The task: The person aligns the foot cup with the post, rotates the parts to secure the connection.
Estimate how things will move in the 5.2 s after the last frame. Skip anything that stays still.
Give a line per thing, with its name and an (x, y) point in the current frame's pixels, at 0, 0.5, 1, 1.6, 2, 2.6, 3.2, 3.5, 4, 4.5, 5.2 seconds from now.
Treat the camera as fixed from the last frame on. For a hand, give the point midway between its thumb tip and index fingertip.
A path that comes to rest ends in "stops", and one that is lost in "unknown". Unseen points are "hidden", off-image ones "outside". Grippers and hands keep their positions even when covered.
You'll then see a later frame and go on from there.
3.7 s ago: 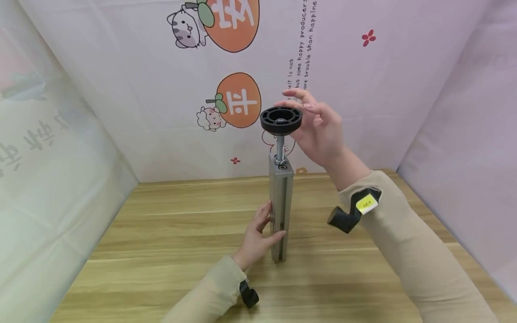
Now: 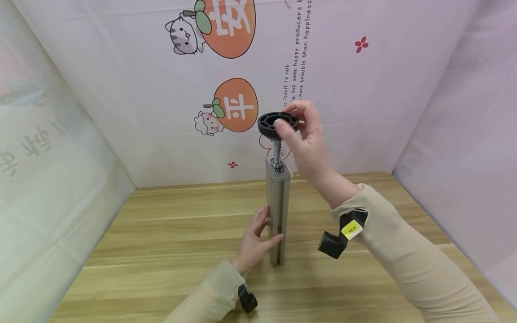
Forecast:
right hand: (285, 118) (287, 109) (288, 105) (284, 120) (280, 123) (274, 126) (267, 124) (266, 124) (288, 107) (283, 106) (288, 111)

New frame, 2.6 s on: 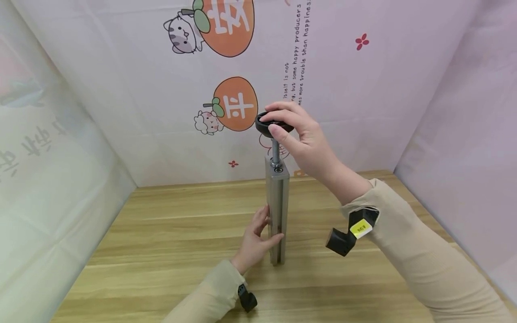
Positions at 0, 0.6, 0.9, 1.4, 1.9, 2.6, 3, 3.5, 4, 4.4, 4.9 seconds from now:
right hand: (272, 125) (265, 124) (264, 123) (286, 106) (281, 105) (286, 110) (285, 116) (279, 122) (271, 127) (265, 125) (284, 105)

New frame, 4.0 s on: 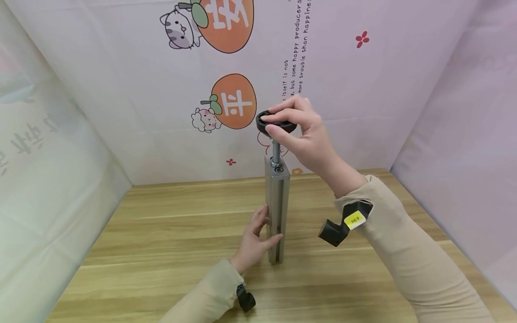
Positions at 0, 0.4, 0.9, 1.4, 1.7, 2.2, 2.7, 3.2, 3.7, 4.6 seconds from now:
black foot cup with threaded stem: (275, 127) (275, 127) (277, 127) (277, 127) (277, 127) (277, 128) (276, 128) (278, 128) (280, 127) (311, 128)
silver aluminum post: (277, 210) (277, 210) (277, 210) (277, 210) (276, 209) (277, 209) (276, 210) (277, 210) (277, 210) (273, 194)
left hand: (280, 219) (280, 219) (279, 220) (280, 220) (280, 218) (280, 218) (280, 219) (281, 220) (281, 220) (269, 214)
right hand: (271, 126) (266, 124) (285, 103) (283, 105) (283, 104) (283, 109) (277, 117) (270, 125) (274, 128) (315, 128)

